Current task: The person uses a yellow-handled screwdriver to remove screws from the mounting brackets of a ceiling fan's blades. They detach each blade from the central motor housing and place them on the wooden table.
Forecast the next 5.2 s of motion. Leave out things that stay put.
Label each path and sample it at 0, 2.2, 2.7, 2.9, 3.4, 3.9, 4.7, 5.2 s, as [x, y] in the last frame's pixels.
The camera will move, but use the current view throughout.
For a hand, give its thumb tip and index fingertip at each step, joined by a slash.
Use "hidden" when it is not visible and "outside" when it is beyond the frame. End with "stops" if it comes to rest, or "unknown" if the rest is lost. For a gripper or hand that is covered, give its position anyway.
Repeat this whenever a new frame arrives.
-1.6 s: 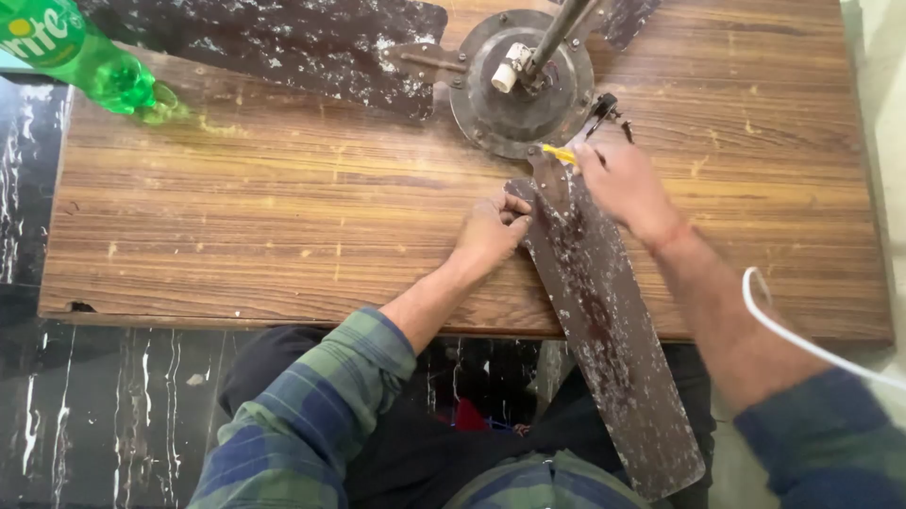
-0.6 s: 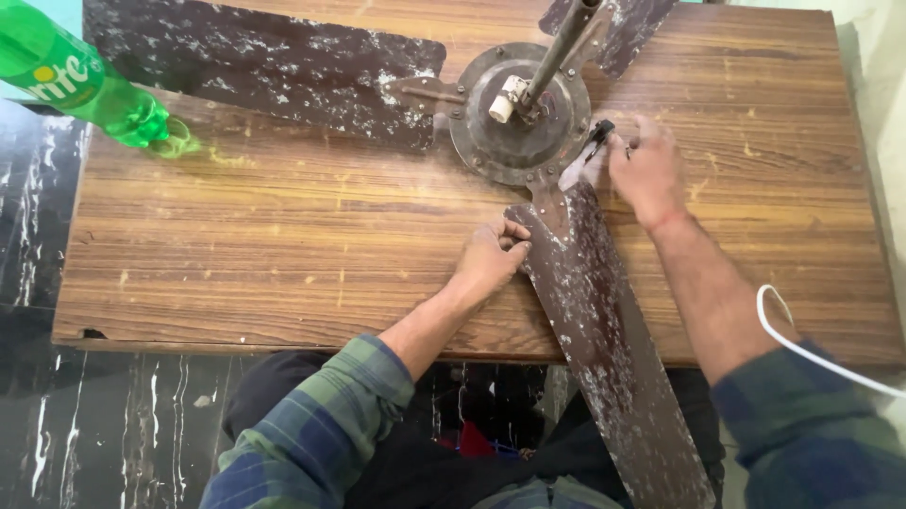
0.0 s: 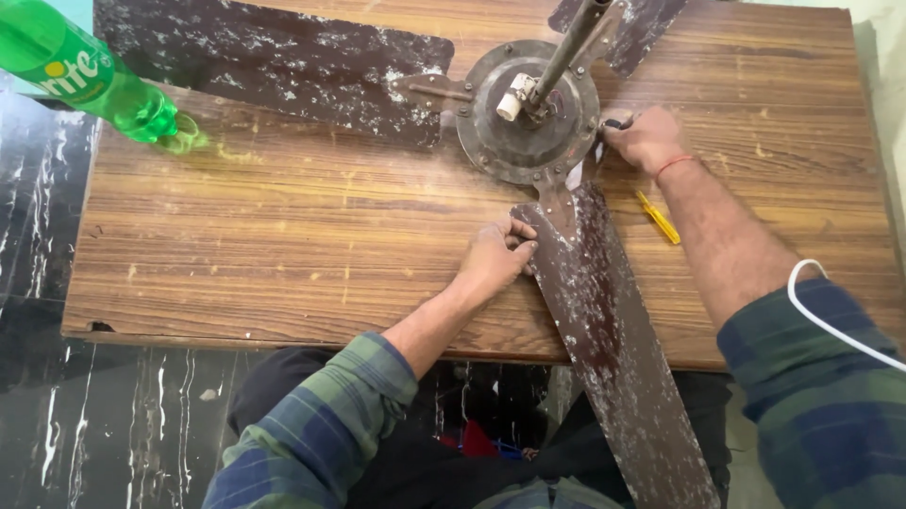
small metal bolt: [621, 163] [621, 163] [621, 163] [621, 163] [623, 157] [649, 127] [637, 100] hidden
left hand: [534, 244]/[532, 237] [578, 45]/[555, 46] [579, 45]/[555, 39] [583, 45]/[557, 31] [572, 42]/[552, 42] [569, 37]/[559, 32] stops

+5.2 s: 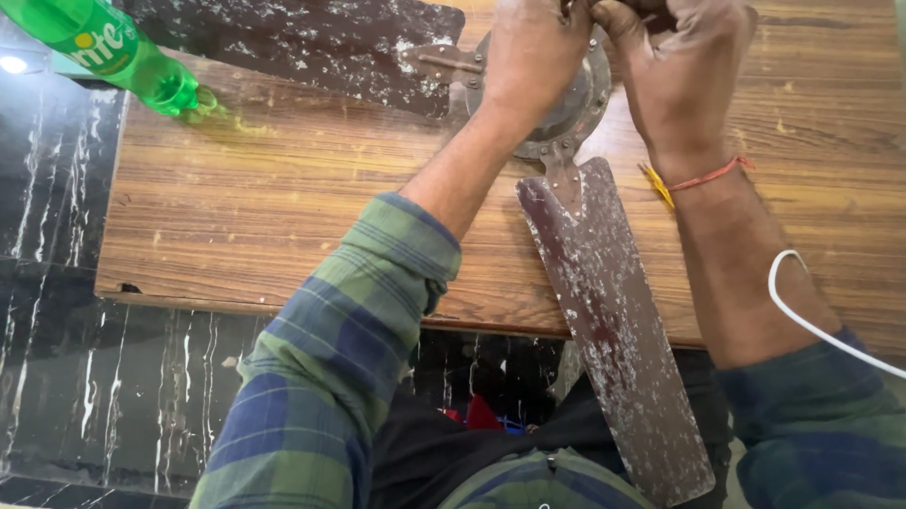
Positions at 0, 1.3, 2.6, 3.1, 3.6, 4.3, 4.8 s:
yellow-handled screwdriver: [660, 187] [660, 187] [660, 187] [660, 187] [660, 187] [670, 222] [696, 276]
left hand: outside [589, 0]/outside outside/[562, 2] outside/[575, 11] outside/[575, 13] [543, 232]/[545, 231] [558, 248]/[557, 242]

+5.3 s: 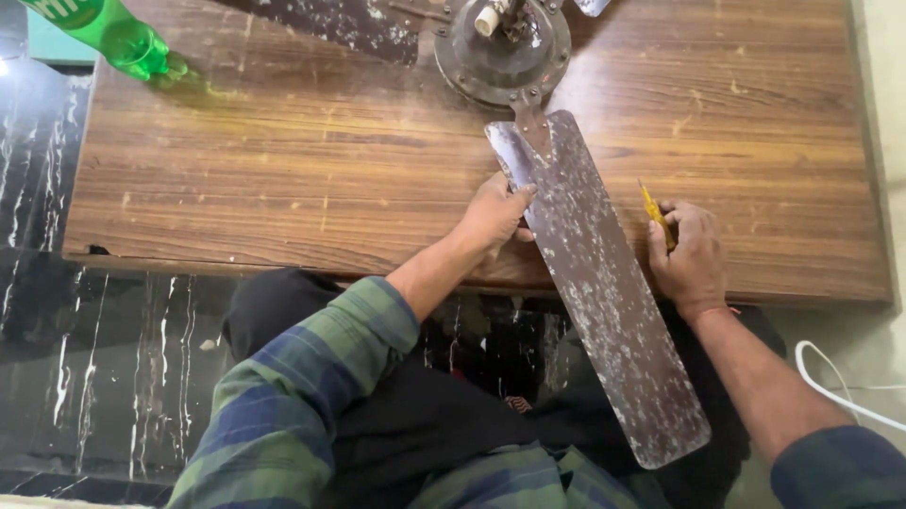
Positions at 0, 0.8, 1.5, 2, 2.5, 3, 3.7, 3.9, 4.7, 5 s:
yellow-handled screwdriver: [655, 213] [658, 193] [537, 35] [527, 42] [530, 52] [520, 62] [520, 53] [520, 53] [526, 49] [519, 50]
brown three-blade ceiling fan: [503, 42] [503, 40] [493, 19] [494, 19] [496, 23] [498, 19] stops
left hand: [534, 187]/[536, 182] [533, 184]/[536, 178] [531, 175]/[530, 156] [531, 174]/[533, 156] [532, 177]/[534, 161] [533, 176]/[535, 167] [533, 173]/[533, 163] [534, 171]/[533, 162] stops
right hand: [653, 225]/[666, 220] [657, 201]/[671, 197] [539, 35]/[553, 29] [524, 46]/[540, 39] [526, 57]/[542, 54] [520, 55]/[556, 67] [518, 46]/[552, 52] [525, 49]/[546, 46] [530, 41]/[563, 45] [521, 42]/[542, 29]

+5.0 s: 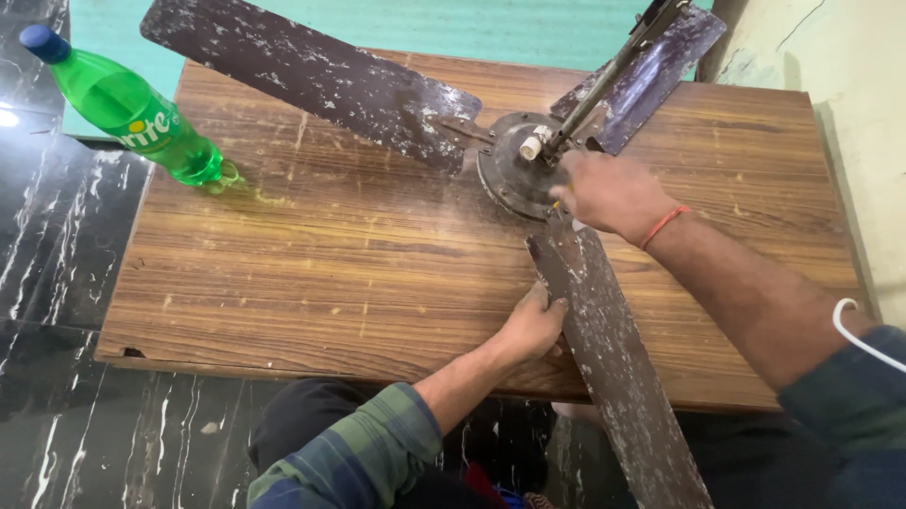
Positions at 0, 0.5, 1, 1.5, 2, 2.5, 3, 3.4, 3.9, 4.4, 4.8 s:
yellow-handled screwdriver: [559, 205] [565, 201] [587, 194] [586, 194] [584, 197] [584, 194] [580, 189] [579, 186] [578, 185] [574, 187] [563, 183]
right hand: [558, 194]/[574, 182] [566, 189]/[593, 195] [594, 185]/[603, 184] [596, 193]/[593, 188] [585, 187]/[608, 190] [582, 175]/[616, 184] [583, 181]/[583, 177] [579, 171]/[602, 170] [580, 173]/[601, 174] [578, 178]/[589, 177] [583, 174]/[565, 170]

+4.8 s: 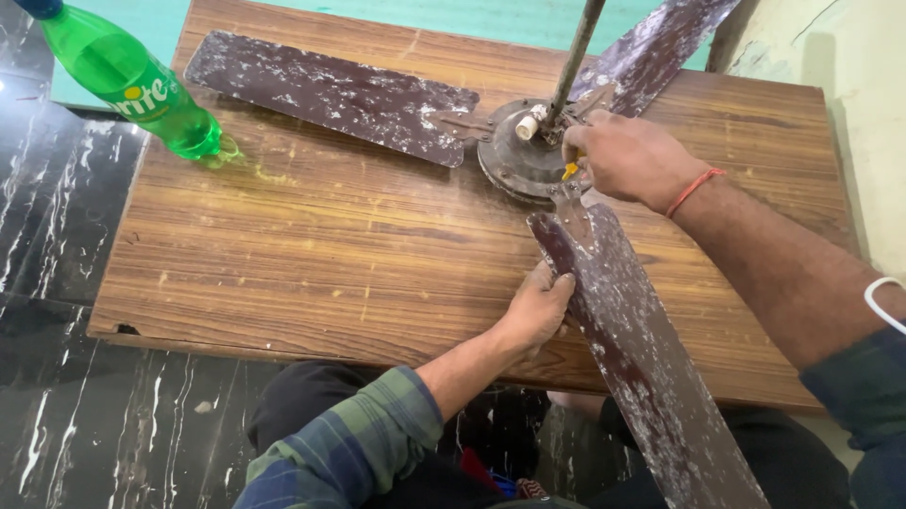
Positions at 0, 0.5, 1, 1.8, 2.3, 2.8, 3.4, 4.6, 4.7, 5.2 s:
yellow-handled screwdriver: [571, 170] [567, 172] [566, 173] [566, 174] [585, 168] stops
right hand: [592, 161]/[573, 157] [566, 164]/[573, 159] [563, 164]/[575, 157] [563, 164]/[584, 158] [582, 156]/[603, 151] [584, 154]/[606, 152] [581, 145]/[622, 158] [586, 148]/[612, 149] [582, 146]/[612, 150] [577, 141]/[614, 153]

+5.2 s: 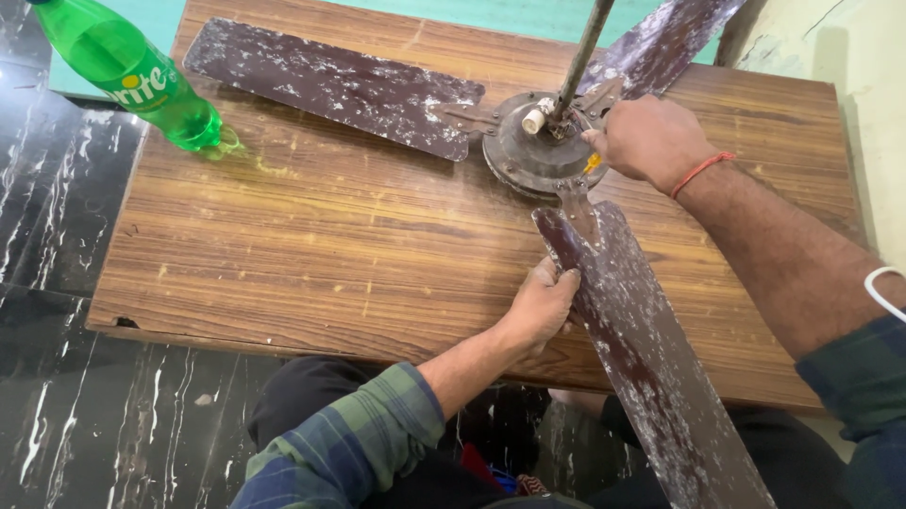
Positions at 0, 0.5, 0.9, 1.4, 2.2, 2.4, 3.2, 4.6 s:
yellow-handled screwdriver: [593, 161] [593, 163] [595, 163] [590, 166] [571, 168] [569, 172] [574, 165] [588, 166]
right hand: [585, 139]/[622, 152] [591, 147]/[609, 150] [590, 146]/[623, 155] [586, 153]/[611, 154] [574, 156]/[576, 153] [566, 154]/[581, 141] [574, 151]/[599, 153] [585, 151]/[608, 149]

